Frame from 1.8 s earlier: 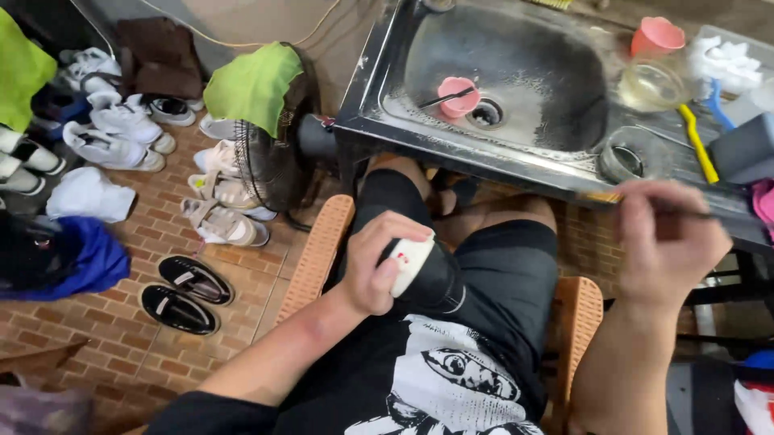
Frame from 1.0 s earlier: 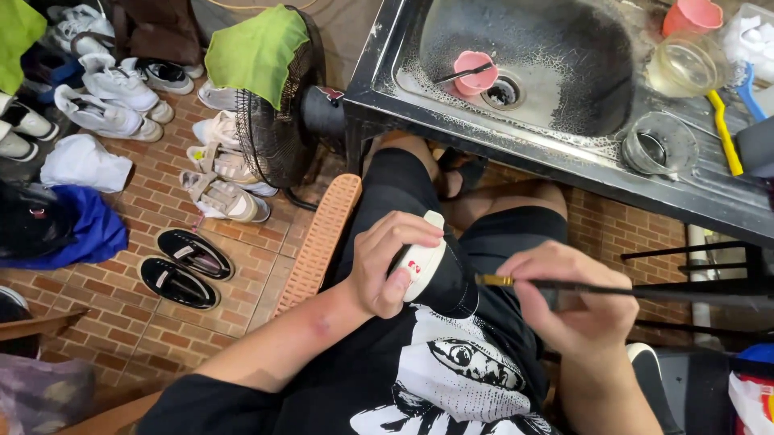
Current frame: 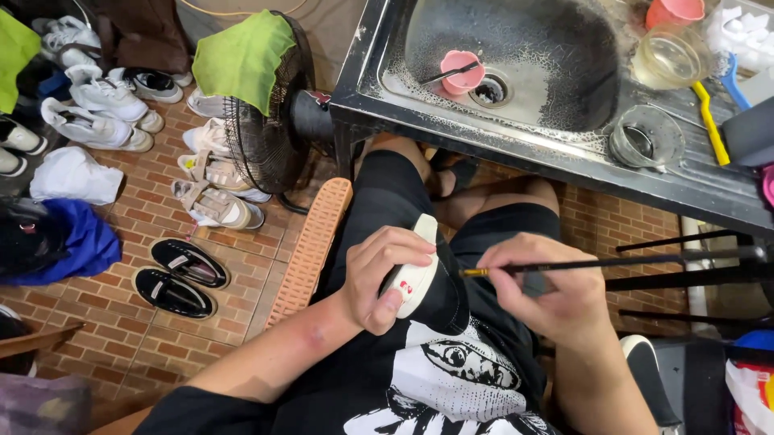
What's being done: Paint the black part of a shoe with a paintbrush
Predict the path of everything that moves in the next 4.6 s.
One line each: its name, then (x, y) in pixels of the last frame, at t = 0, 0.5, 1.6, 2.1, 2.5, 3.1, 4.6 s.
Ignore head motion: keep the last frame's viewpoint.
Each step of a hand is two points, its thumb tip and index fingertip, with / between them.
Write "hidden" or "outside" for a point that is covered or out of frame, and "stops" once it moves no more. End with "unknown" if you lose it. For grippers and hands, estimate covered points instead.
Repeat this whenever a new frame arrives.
long black paintbrush with gold ferrule: (607, 262) (606, 260) (584, 261) (568, 254) (583, 269) (606, 316) (658, 211)
right hand: (484, 281)/(486, 286) (485, 279)/(485, 283) (485, 264)/(487, 269) (484, 264)/(485, 270) (484, 270)/(485, 282) (484, 298)/(486, 304) (606, 187)/(599, 198)

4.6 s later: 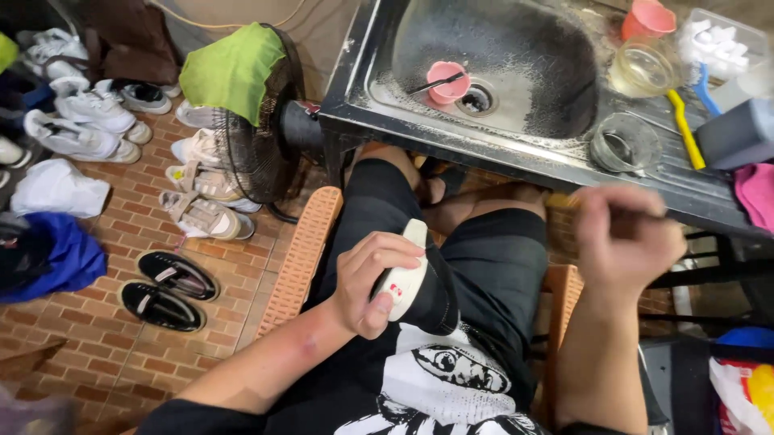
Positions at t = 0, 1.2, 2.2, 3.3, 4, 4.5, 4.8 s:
black sneaker with white sole and red heel logo: (418, 280) (426, 277) (418, 291) (409, 295) (411, 288) stops
long black paintbrush with gold ferrule: (635, 214) (698, 123) (601, 367) (527, 373) (540, 375) (526, 386) (541, 373)
right hand: (586, 192)/(579, 203) (651, 142)/(646, 142) (527, 331)/(521, 321) (476, 344)/(473, 329) (471, 341)/(471, 329) (464, 346)/(466, 333) (471, 339)/(470, 326)

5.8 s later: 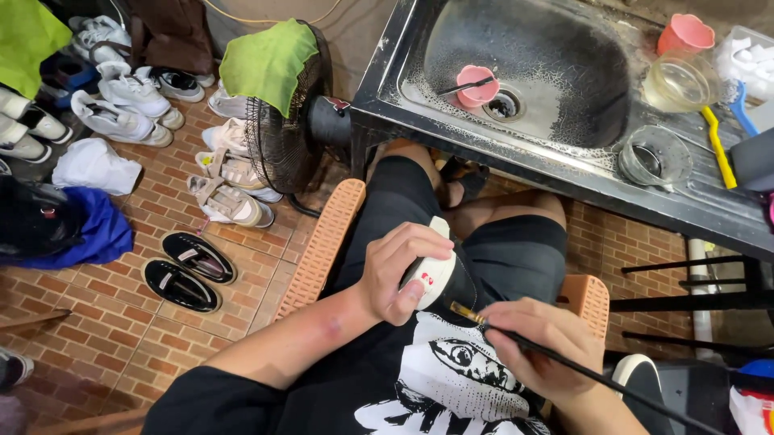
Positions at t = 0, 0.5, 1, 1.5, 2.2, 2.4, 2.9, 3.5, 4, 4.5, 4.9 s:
black sneaker with white sole and red heel logo: (441, 275) (441, 275) (442, 274) (440, 275) (441, 275) (440, 277) (438, 296) (417, 294) (422, 276) (429, 276) (428, 274)
long black paintbrush with gold ferrule: (580, 375) (597, 361) (570, 371) (570, 376) (605, 362) (626, 316) (764, 177) (738, 153) (684, 208) (562, 339) (550, 339)
left hand: (419, 281)/(446, 257) (419, 283)/(446, 259) (418, 282)/(445, 258) (417, 281)/(444, 257) (417, 280)/(441, 257) (413, 287)/(439, 263) (393, 332)/(425, 302) (416, 269)/(410, 252) (410, 264)/(408, 241) (419, 258)/(422, 243) (419, 258)/(422, 244)
right hand: (493, 321)/(499, 306) (496, 312)/(502, 300) (492, 324)/(499, 312) (491, 327)/(494, 316) (502, 311)/(506, 304) (546, 262)/(546, 262) (717, 162)/(714, 158) (687, 157)/(683, 156) (662, 195)/(658, 202) (490, 337)/(491, 328) (468, 335)/(469, 326)

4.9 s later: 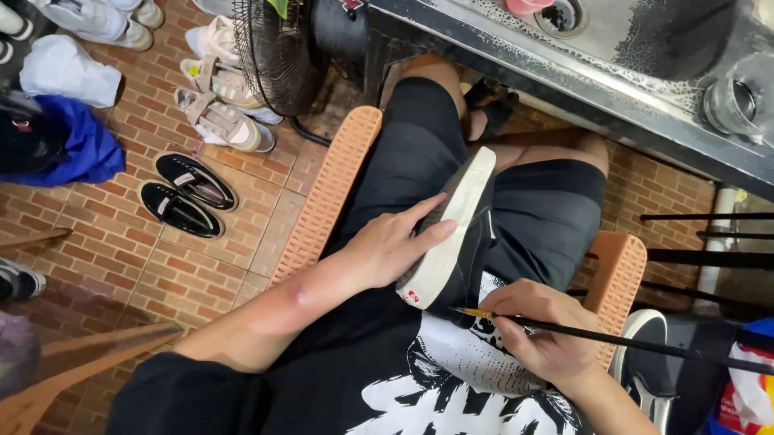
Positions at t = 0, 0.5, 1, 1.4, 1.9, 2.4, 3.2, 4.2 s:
long black paintbrush with gold ferrule: (608, 338) (611, 334) (604, 343) (604, 348) (608, 321) (610, 289) (612, 314) (600, 359)
right hand: (503, 320)/(503, 308) (503, 311)/(505, 300) (495, 316)/(497, 304) (494, 316)/(497, 304) (499, 303)/(501, 291) (498, 277)/(500, 271) (498, 292)/(501, 284) (480, 323)/(492, 308)

